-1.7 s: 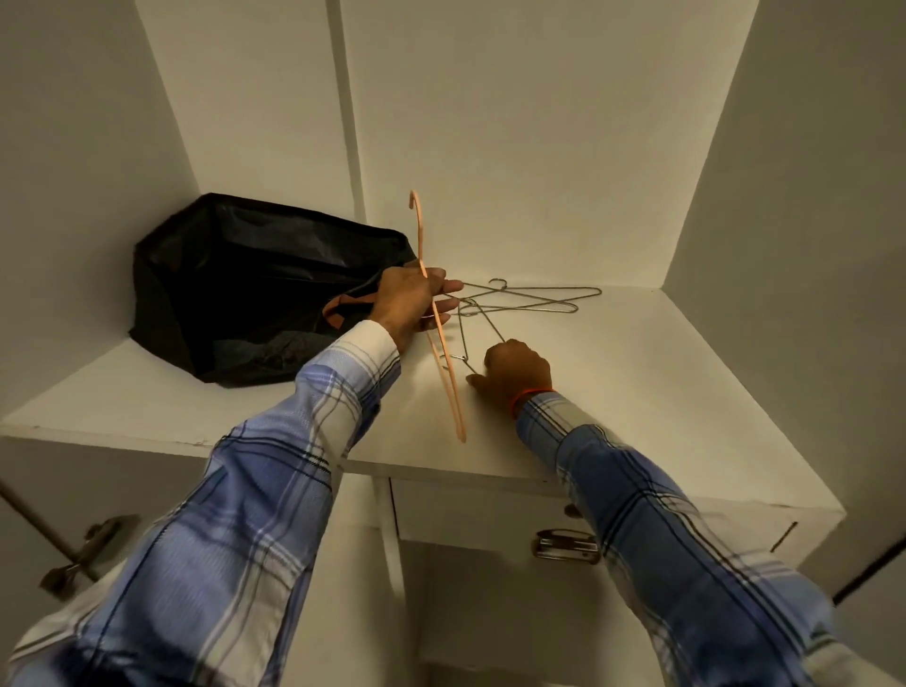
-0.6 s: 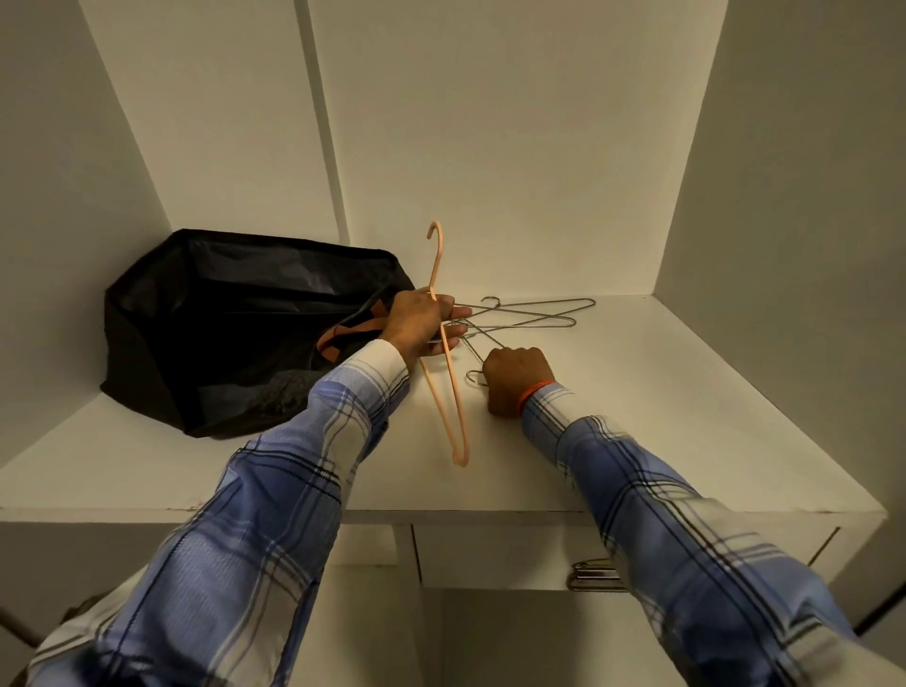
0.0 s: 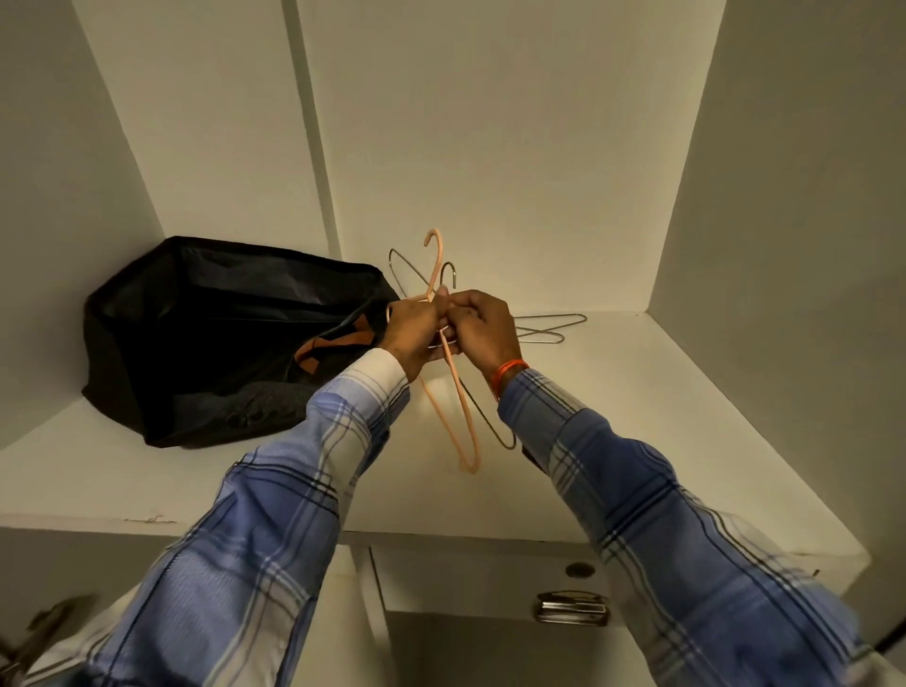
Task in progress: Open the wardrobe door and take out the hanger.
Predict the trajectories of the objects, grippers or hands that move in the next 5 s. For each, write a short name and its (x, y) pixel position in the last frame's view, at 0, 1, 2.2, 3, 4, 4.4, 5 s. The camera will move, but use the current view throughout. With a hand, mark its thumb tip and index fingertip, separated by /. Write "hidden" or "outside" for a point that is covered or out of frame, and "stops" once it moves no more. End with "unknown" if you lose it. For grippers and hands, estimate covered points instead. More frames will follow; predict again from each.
peach plastic hanger: (443, 347) (443, 331) (438, 348) (408, 355) (433, 361) (435, 361) (459, 368)
metal wire hanger: (456, 347) (445, 331) (444, 354) (417, 360) (440, 363) (448, 357) (475, 359)
metal wire hanger: (527, 336) (508, 332) (466, 351) (423, 357) (448, 364) (464, 359) (486, 361)
metal wire hanger: (535, 322) (535, 322) (535, 322) (496, 338) (507, 348) (476, 348) (482, 356)
left hand: (444, 291)/(456, 302) (452, 288)/(463, 290) (448, 298)/(453, 304) (414, 308)/(427, 307) (446, 312)/(459, 315) (459, 316)/(462, 313) (467, 311)/(483, 308)
right hand: (453, 308)/(439, 308) (475, 346)/(473, 340) (450, 322)/(447, 316) (434, 373)/(448, 369) (481, 368)/(500, 360) (486, 320)/(477, 325) (460, 345)/(456, 342)

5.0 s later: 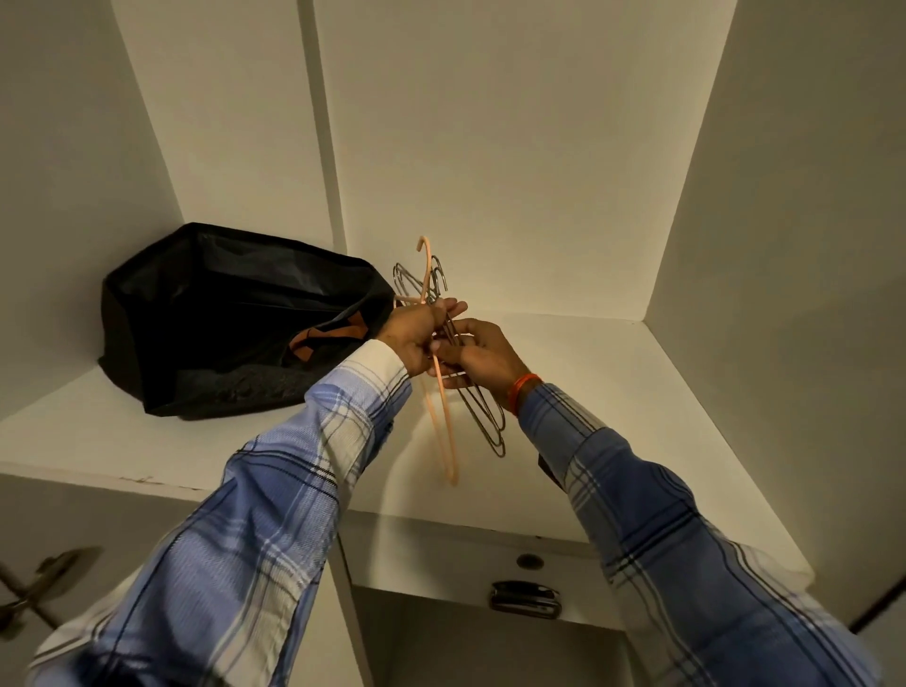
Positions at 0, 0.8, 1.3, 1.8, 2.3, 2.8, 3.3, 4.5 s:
peach plastic hanger: (435, 361) (440, 359) (490, 439) outside hidden hidden hidden hidden
metal wire hanger: (450, 354) (461, 356) (507, 433) outside hidden hidden hidden hidden
metal wire hanger: (454, 356) (442, 360) (468, 452) hidden hidden hidden hidden hidden
metal wire hanger: (459, 351) (474, 356) (519, 436) outside hidden hidden hidden hidden
left hand: (445, 308)/(460, 306) (418, 311)/(430, 320) (452, 442)/(454, 451) outside unknown
right hand: (435, 340)/(433, 336) (433, 332)/(419, 366) (479, 461)/(449, 504) unknown

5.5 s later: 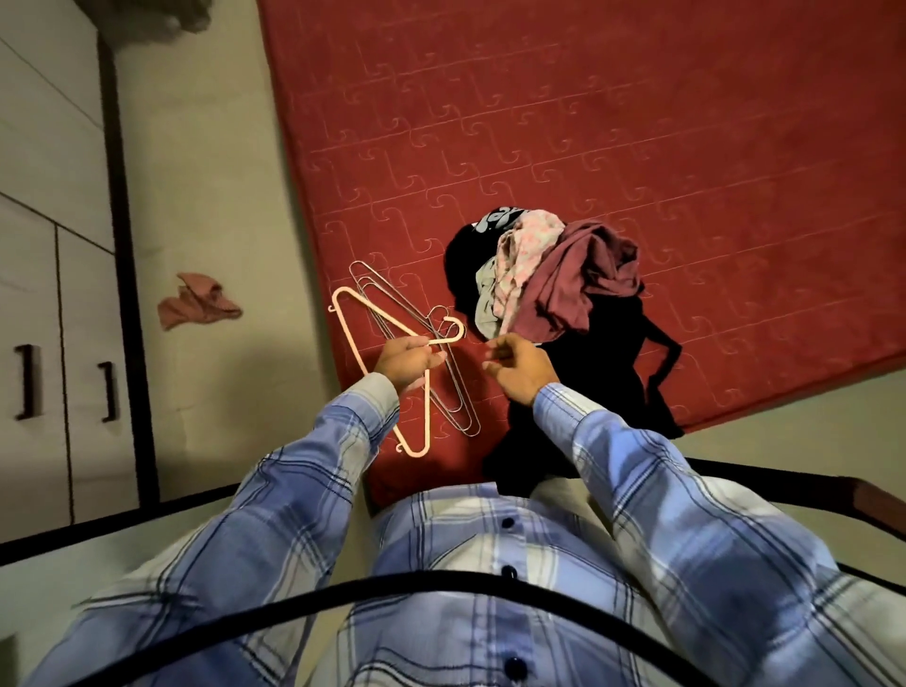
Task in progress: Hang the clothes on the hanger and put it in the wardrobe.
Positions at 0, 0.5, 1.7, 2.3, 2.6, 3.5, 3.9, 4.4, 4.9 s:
maroon shirt: (573, 276) (576, 276) (581, 285) (563, 290) (492, 324) outside outside outside outside
left hand: (444, 355)/(430, 343) (560, 316)/(556, 305) (605, 279)/(615, 264) (552, 338)/(567, 306) (507, 354)/(509, 332) outside outside outside outside
right hand: (486, 367)/(489, 352) (604, 320)/(598, 313) (627, 293)/(602, 264) (602, 274)/(592, 266) (542, 364)/(575, 376) outside outside outside outside

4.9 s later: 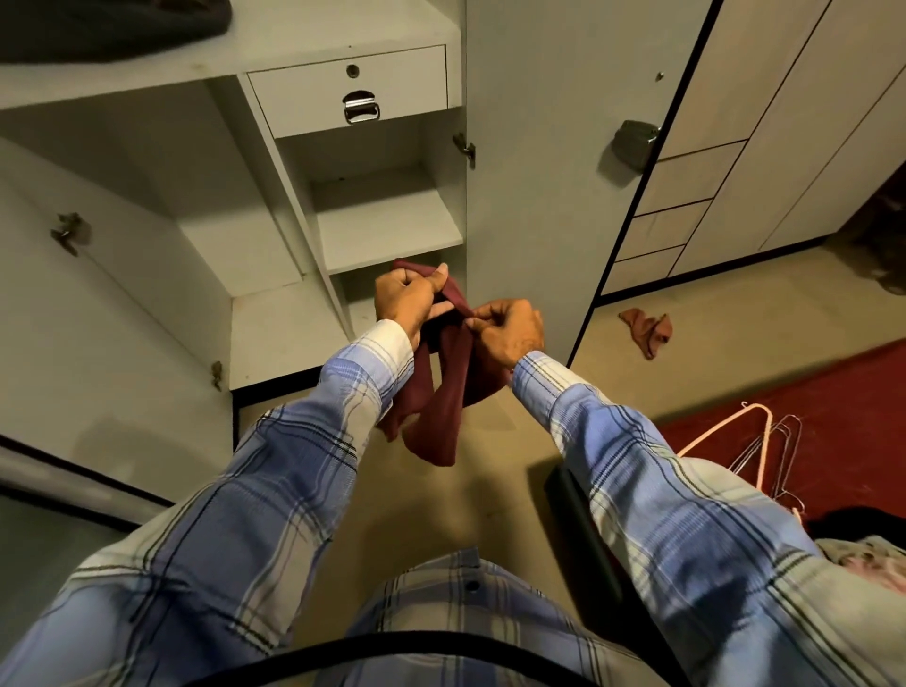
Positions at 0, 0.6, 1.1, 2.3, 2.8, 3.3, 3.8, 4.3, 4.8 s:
maroon shirt: (446, 365) (455, 348) (472, 381) (465, 364) (413, 368) (434, 387) (423, 365) (432, 386) (462, 379)
left hand: (445, 271)/(426, 286) (420, 267)/(415, 275) (469, 341)/(447, 330) (426, 328)/(415, 332) (438, 329)/(417, 318) (425, 282)/(422, 277) (427, 302)/(427, 308) (434, 323)/(433, 320) (419, 303)/(421, 305)
right hand: (468, 321)/(470, 319) (470, 307)/(470, 306) (485, 293)/(478, 289) (462, 279)/(470, 284) (441, 311)/(448, 308) (435, 300)/(446, 305) (458, 281)/(457, 285) (442, 286)/(450, 289) (474, 269)/(477, 272)

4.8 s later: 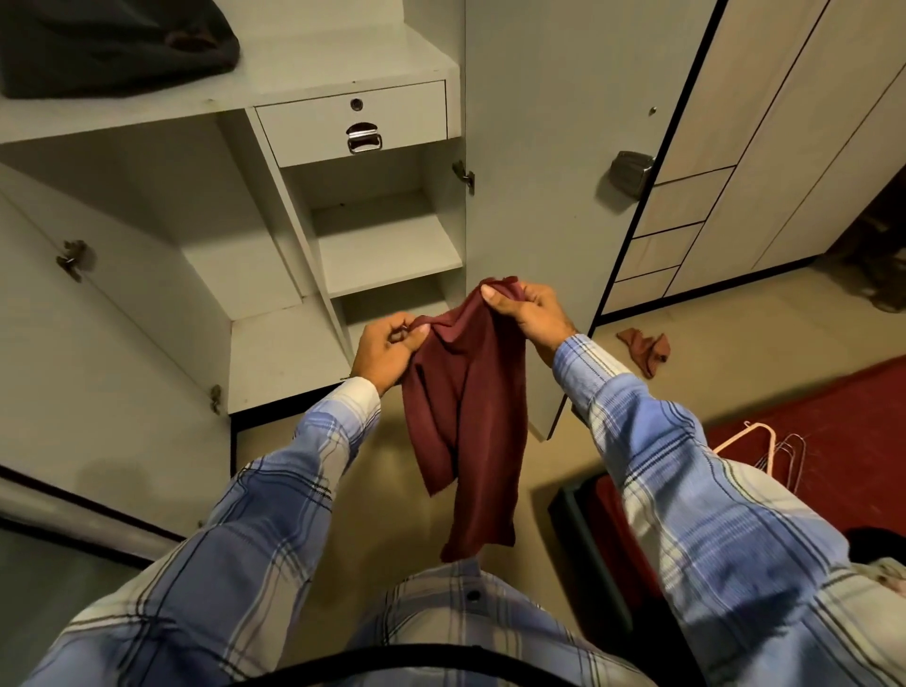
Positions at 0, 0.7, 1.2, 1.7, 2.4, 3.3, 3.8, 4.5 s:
maroon shirt: (470, 404) (449, 383) (436, 400) (460, 395) (462, 368) (435, 401) (451, 420) (420, 419)
left hand: (426, 328)/(428, 330) (439, 374)/(439, 375) (434, 321)/(441, 313) (432, 378)/(436, 373) (385, 340)/(376, 368) (422, 343)/(426, 323) (421, 346)/(420, 322) (410, 352)/(412, 326)
right hand: (481, 295)/(483, 298) (485, 276)/(481, 277) (461, 331)/(454, 325) (476, 302)/(472, 296) (514, 285)/(512, 280) (445, 328)/(445, 324) (442, 339)/(439, 329) (440, 340)/(433, 330)

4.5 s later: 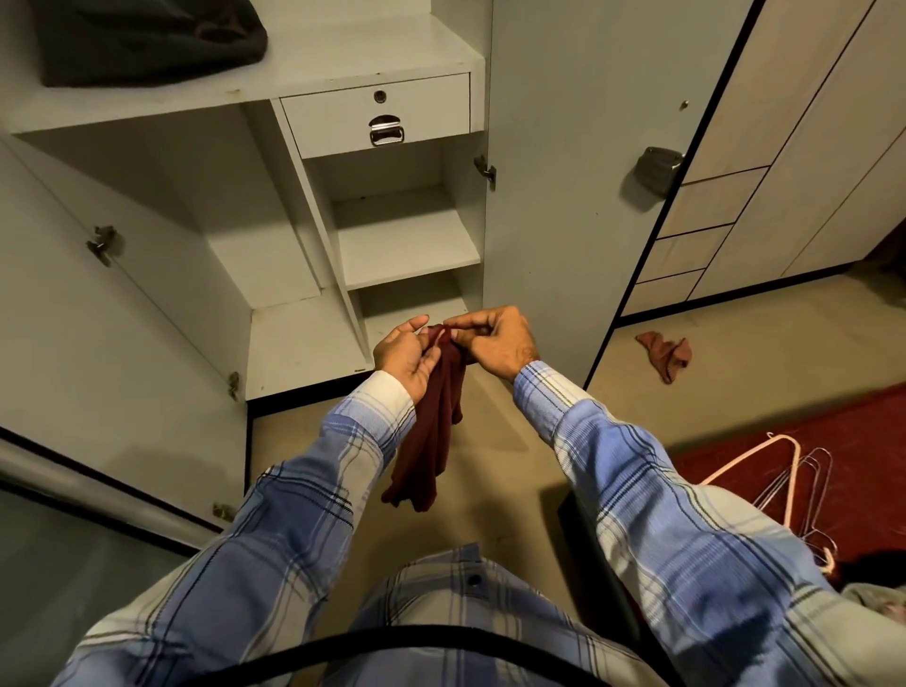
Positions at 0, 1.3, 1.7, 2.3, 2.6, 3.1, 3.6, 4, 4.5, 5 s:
maroon shirt: (430, 414) (468, 406) (450, 398) (463, 360) (442, 377) (434, 376) (431, 375) (432, 364) (429, 356) (448, 346)
left hand: (423, 345)/(427, 320) (467, 339)/(457, 348) (455, 332)/(450, 340) (390, 373)/(394, 364) (361, 320)/(359, 316) (352, 323)/(354, 303) (343, 323)/(339, 309) (332, 305)/(334, 293) (335, 307)/(329, 292) (343, 285)/(357, 283)
right hand: (454, 334)/(447, 324) (489, 315)/(465, 303) (456, 324)/(464, 316) (483, 279)/(485, 275) (515, 301)/(519, 300) (530, 317)/(524, 303) (521, 312)/(519, 300) (517, 289)/(512, 287) (523, 291)/(518, 292) (545, 248)/(515, 271)

